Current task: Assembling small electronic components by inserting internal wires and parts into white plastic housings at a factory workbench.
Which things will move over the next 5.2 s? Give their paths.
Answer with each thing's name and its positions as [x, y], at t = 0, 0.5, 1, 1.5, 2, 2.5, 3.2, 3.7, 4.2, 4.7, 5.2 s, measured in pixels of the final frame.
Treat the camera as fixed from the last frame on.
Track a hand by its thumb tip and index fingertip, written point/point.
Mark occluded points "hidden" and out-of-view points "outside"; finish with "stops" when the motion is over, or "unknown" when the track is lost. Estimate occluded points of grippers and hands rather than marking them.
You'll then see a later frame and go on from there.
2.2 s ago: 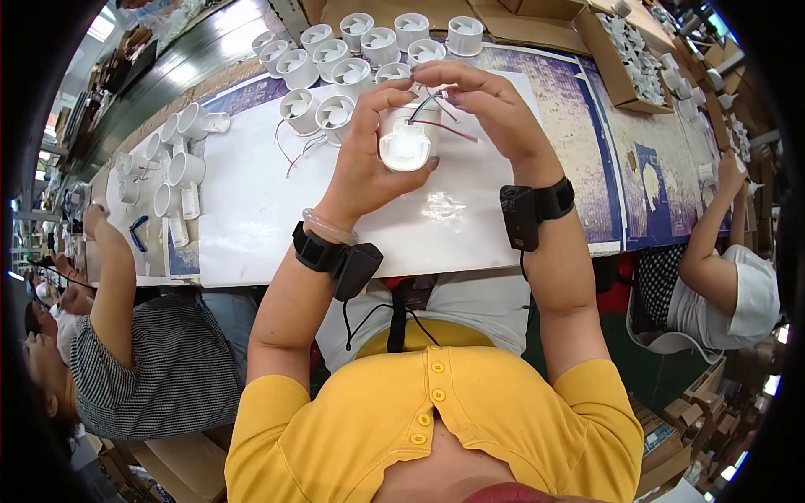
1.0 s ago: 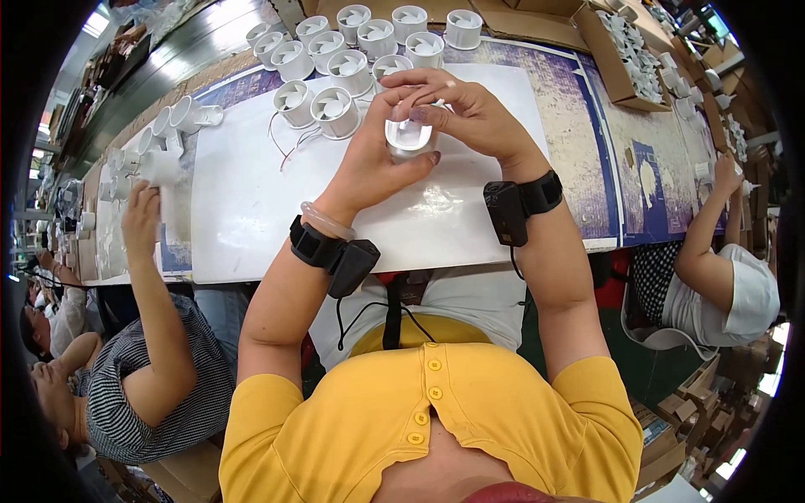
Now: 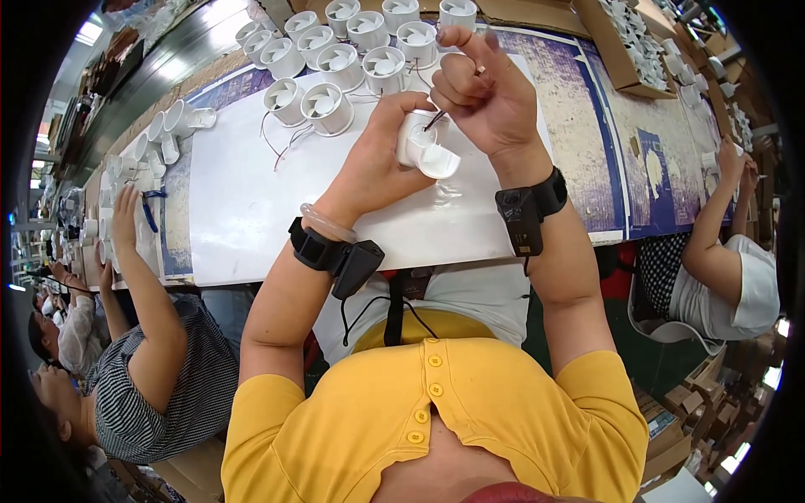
white fan housing with handle and wires: [424, 142] [395, 133] [408, 131] [380, 112] [395, 109] [394, 108] [406, 98] [411, 107] [398, 98] [408, 105] [398, 89]
left hand: [437, 165]/[426, 103] [419, 161]/[409, 95] [433, 156]/[418, 98] [421, 131]/[369, 77] [429, 130]/[376, 67] [368, 102]/[380, 67] [378, 92]/[386, 67] [379, 97]/[384, 70] [416, 125]/[376, 69] [429, 133]/[387, 79] [405, 122]/[373, 62]
right hand: [507, 36]/[441, 44] [423, 104]/[385, 78] [419, 69]/[394, 95] [419, 62]/[382, 65] [423, 60]/[392, 59] [436, 57]/[397, 67] [432, 56]/[400, 60] [439, 64]/[409, 62] [501, 44]/[464, 32] [461, 58]/[417, 63] [433, 51]/[400, 48]

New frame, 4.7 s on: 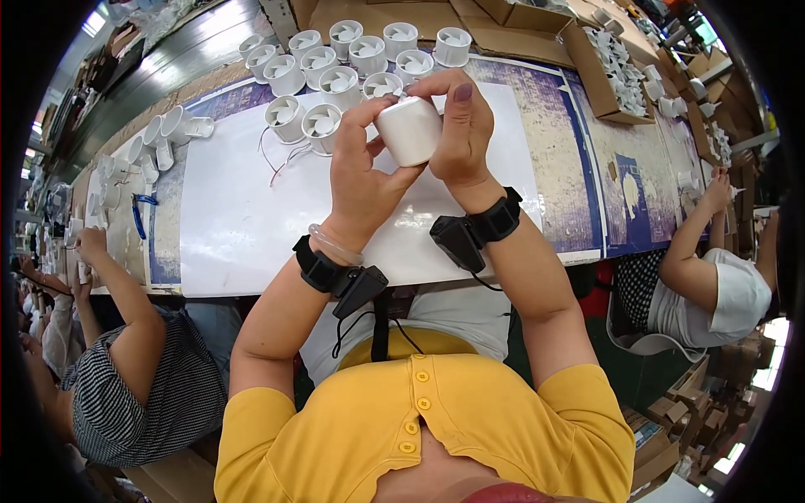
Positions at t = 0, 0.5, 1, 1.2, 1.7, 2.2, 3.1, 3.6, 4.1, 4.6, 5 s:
white fan housing with handle and wires: [409, 131] [401, 114] [399, 118] [411, 122] [413, 125] [407, 123] [375, 138] [421, 122] [442, 116] [437, 120] [395, 139]
left hand: [425, 157]/[392, 104] [403, 146]/[380, 87] [400, 145]/[376, 88] [417, 149]/[390, 91] [420, 148]/[390, 93] [412, 148]/[385, 96] [421, 141]/[368, 92] [435, 151]/[389, 88] [444, 157]/[410, 94] [411, 130]/[398, 85] [346, 103]/[382, 82]
right hand: [463, 91]/[420, 91] [437, 82]/[405, 75] [391, 115]/[396, 85] [440, 87]/[418, 82] [460, 78]/[415, 87] [440, 75]/[401, 88] [423, 93]/[396, 92] [453, 75]/[424, 78] [465, 82]/[436, 80] [467, 80]/[434, 76] [426, 104]/[388, 99]

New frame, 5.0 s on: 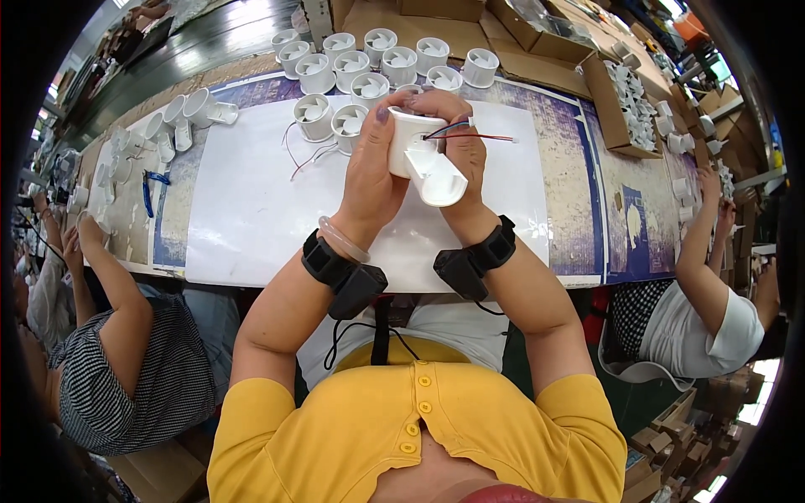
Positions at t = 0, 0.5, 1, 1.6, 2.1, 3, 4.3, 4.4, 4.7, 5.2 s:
white fan housing with handle and wires: [421, 150] [389, 135] [412, 133] [179, 179] [164, 196] [171, 200] stops
white fan housing with grille and handle: [204, 108] [204, 108] [204, 108] [204, 108] [204, 108] [239, 161] [299, 174] [316, 181] [266, 151] [304, 117]
left hand: [377, 109]/[412, 93] [359, 103]/[402, 95] [392, 130]/[374, 94] [174, 198]/[163, 186] [180, 194]/[152, 176] [256, 214]/[240, 192] [294, 207]/[297, 170] [300, 207]/[308, 169] [259, 190]/[233, 145] [288, 136]/[300, 118]
right hand: [455, 120]/[418, 110] [409, 148]/[404, 99] [422, 141]/[419, 98] [397, 157]/[398, 103] [419, 127]/[426, 85] [398, 151]/[389, 123] [405, 133]/[397, 121] [408, 130]/[399, 117] [411, 127]/[403, 115] [399, 142]/[394, 109]

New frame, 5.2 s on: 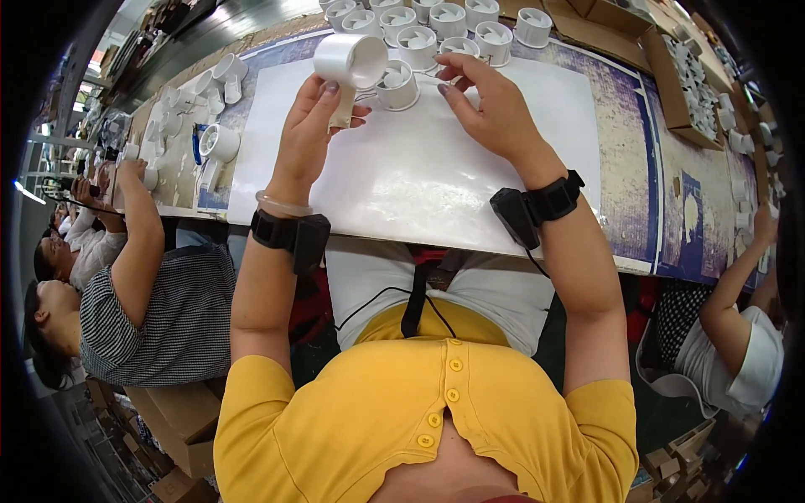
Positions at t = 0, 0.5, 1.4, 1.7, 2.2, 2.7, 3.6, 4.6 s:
white fan housing with grille and handle: [348, 67] [371, 71] [395, 44] [407, 52] [410, 54] [415, 55] [417, 55] hidden
white fan motor insert with wires: [396, 84] [423, 97] [523, 44] [543, 47] [514, 55] [516, 54] [526, 55] [515, 56]
left hand: [329, 83]/[344, 67] [340, 82]/[358, 71] [365, 59]/[392, 31] [376, 69]/[401, 38] [381, 69]/[402, 39] stops
right hand: [444, 92]/[439, 59] [417, 120]/[425, 65] [487, 64]/[514, 28] [479, 58]/[548, 26] [471, 65]/[526, 27] [474, 64]/[530, 27] [471, 69]/[533, 31] [476, 68]/[524, 26]

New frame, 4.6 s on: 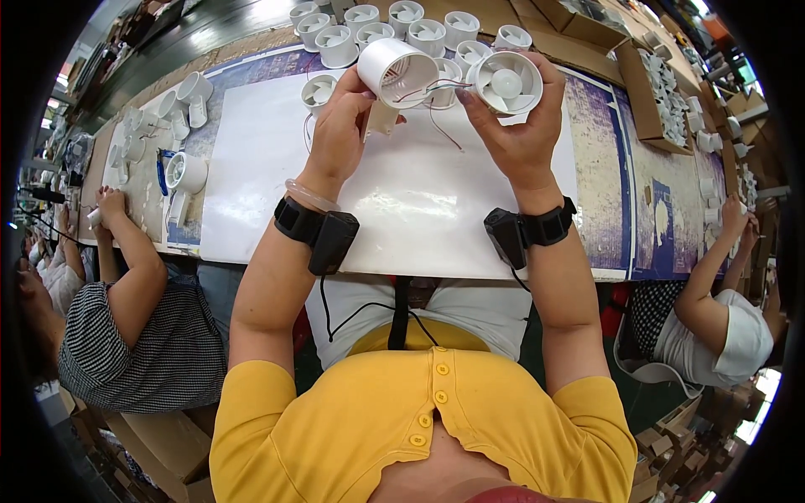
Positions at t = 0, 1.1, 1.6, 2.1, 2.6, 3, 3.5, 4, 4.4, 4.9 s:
white fan housing with grille and handle: hidden [418, 95] [400, 93] [399, 97] [401, 97] [397, 104] [409, 101] [404, 97] stops
white fan motor insert with wires: [506, 84] [447, 138] stops
right hand: [463, 94]/[516, 54] [459, 118]/[473, 78] outside outside outside outside [454, 96]/[450, 80] [426, 119]/[423, 105] [433, 106]/[432, 93] [420, 115]/[418, 101]

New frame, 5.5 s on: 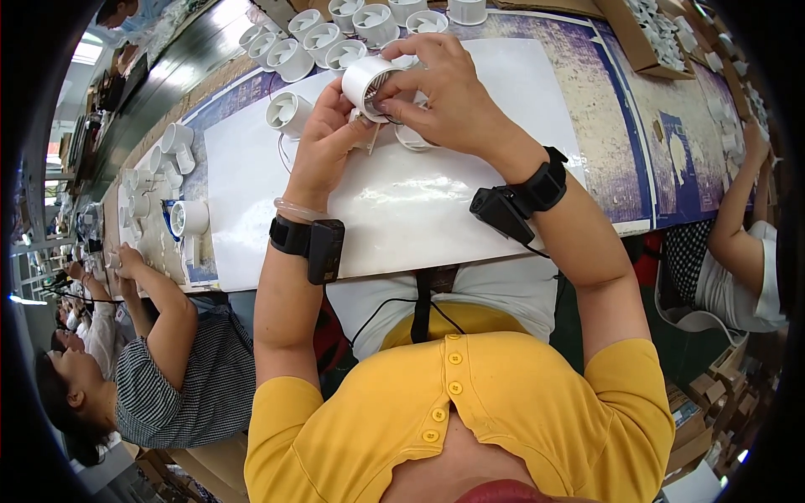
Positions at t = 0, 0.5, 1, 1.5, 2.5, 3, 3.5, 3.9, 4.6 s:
white fan housing with grille and handle: [370, 89] [371, 94] [375, 94] [375, 88] [375, 87] [376, 89] [346, 71] [346, 72] [402, 104]
white fan motor insert with wires: [416, 130] [416, 130] [416, 130] [416, 130] [416, 130] [416, 130] [403, 87] [412, 64] [437, 93]
left hand: [369, 114]/[363, 74] [364, 122]/[365, 76] [356, 117]/[366, 76] [371, 110]/[372, 75] [370, 111]/[371, 75] [371, 112]/[371, 73] [340, 101]/[335, 63] [346, 103]/[334, 61] [399, 129]/[389, 85]
right hand: [392, 102]/[386, 92] [386, 108]/[385, 102] [391, 109]/[382, 103] [399, 111]/[388, 105] [398, 109]/[390, 98] [397, 112]/[392, 106] [413, 122]/[398, 54] [410, 101]/[396, 43] [427, 63]/[445, 60]

